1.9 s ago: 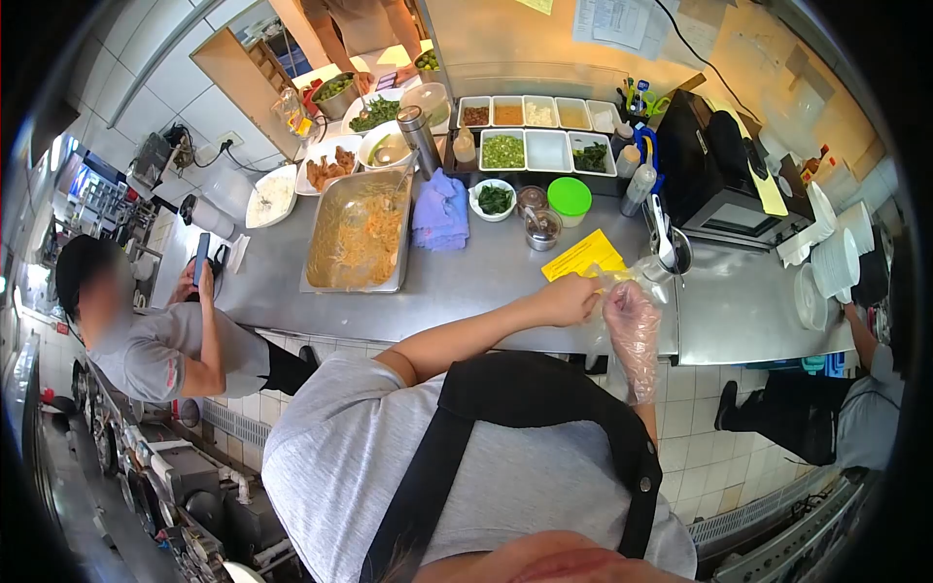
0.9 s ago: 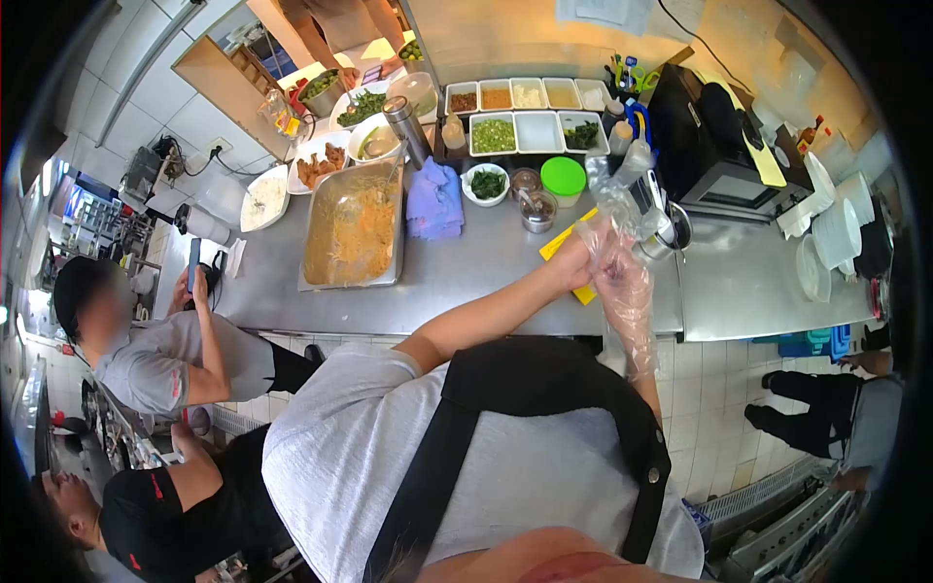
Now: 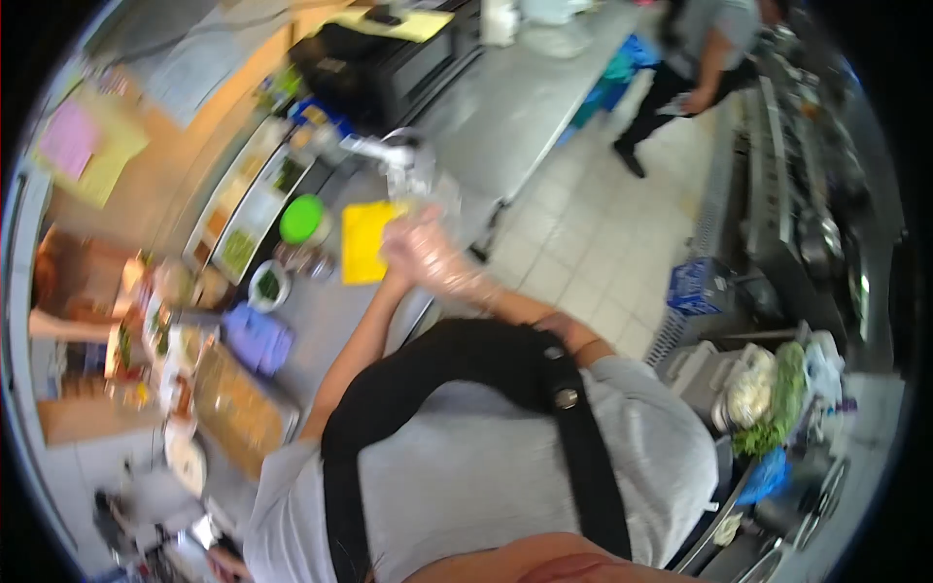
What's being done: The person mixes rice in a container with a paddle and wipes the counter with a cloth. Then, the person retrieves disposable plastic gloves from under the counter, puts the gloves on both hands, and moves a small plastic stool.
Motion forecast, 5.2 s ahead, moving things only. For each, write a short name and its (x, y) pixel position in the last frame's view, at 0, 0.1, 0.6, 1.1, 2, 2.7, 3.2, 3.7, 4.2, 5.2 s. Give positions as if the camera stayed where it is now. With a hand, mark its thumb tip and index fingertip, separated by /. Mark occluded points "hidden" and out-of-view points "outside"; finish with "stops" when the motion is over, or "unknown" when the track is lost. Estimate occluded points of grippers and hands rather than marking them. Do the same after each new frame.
left hand: (446, 237)/(446, 204) (468, 256)/(466, 218) (358, 199)/(394, 184) (383, 173)/(386, 164) (518, 127)/(518, 92) (467, 290)/(468, 267) (459, 296)/(457, 279) (382, 193)/(402, 191) (374, 180)/(385, 171) (576, 476)/(566, 475)
right hand: (396, 256)/(397, 250) (403, 264)/(404, 260) (394, 259)/(404, 228) (409, 267)/(403, 244) (558, 120)/(587, 72) (529, 162)/(530, 139) (482, 274)/(483, 268) (399, 287)/(409, 262) (414, 272)/(409, 263) (599, 534)/(619, 516)

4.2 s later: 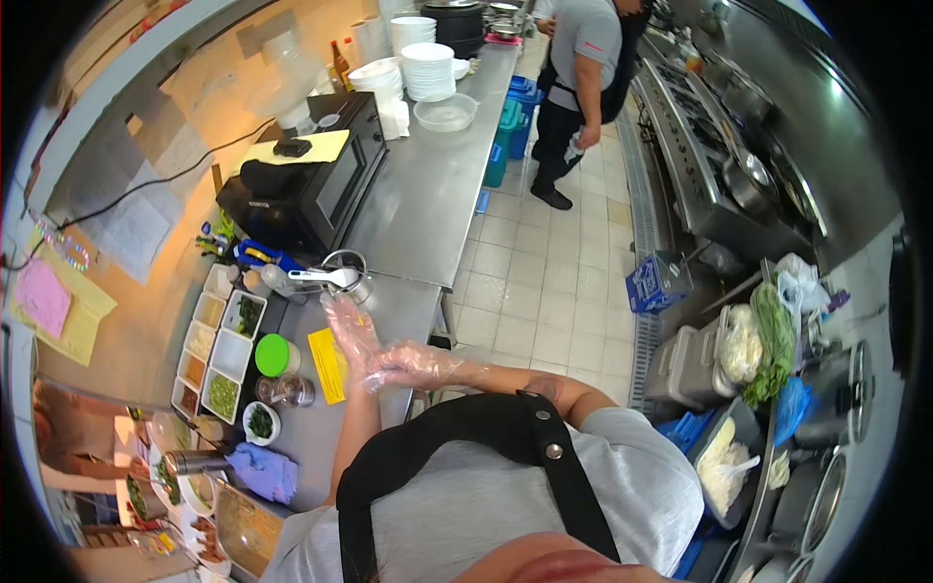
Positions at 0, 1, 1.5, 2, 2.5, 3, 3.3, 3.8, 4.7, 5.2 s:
left hand: (325, 310)/(332, 297) (599, 500)/(591, 503) outside outside/(656, 580) (700, 456)/(695, 452) (636, 489)/(631, 489) (641, 509)/(633, 509) (593, 520)/(589, 519) (824, 527)/(829, 521) (816, 398)/(810, 378)
right hand: (382, 381)/(377, 374) (643, 539)/(657, 516) outside (666, 568)/(675, 564) (742, 474)/(739, 469) (696, 453)/(693, 441) (708, 460)/(706, 452) (843, 398)/(841, 382) (839, 410)/(838, 396) (837, 463)/(838, 453)

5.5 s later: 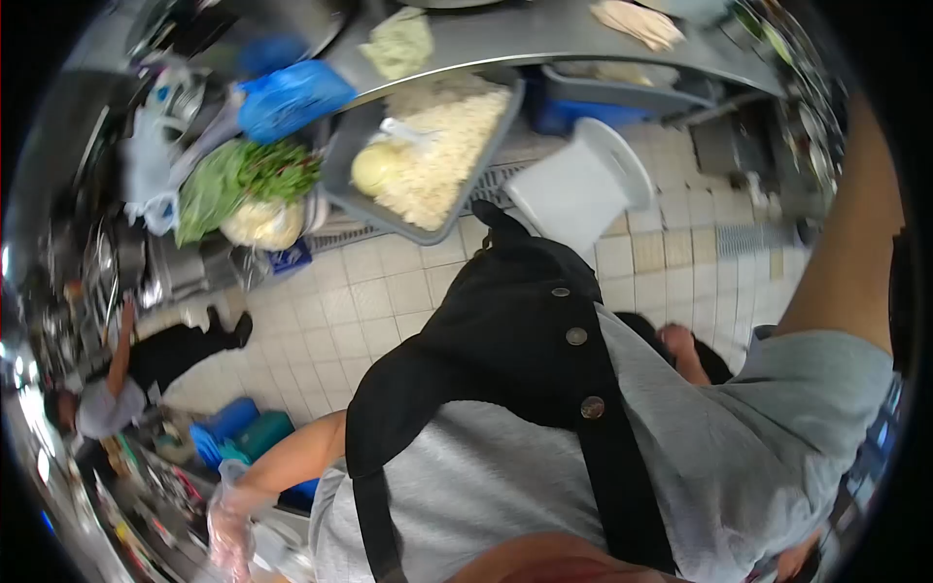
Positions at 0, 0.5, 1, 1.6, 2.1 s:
small white plastic stool: (579, 187) (579, 187) (579, 187) (608, 196) (653, 215)
left hand: (158, 442)/(135, 411) (258, 262)/(245, 253) (432, 229)/(410, 221) (581, 179)/(563, 166) (602, 159)/(584, 147)
right hand: outside (781, 155)/(767, 140) (646, 177)/(655, 174) (664, 193)/(669, 198) (702, 232)/(706, 233)

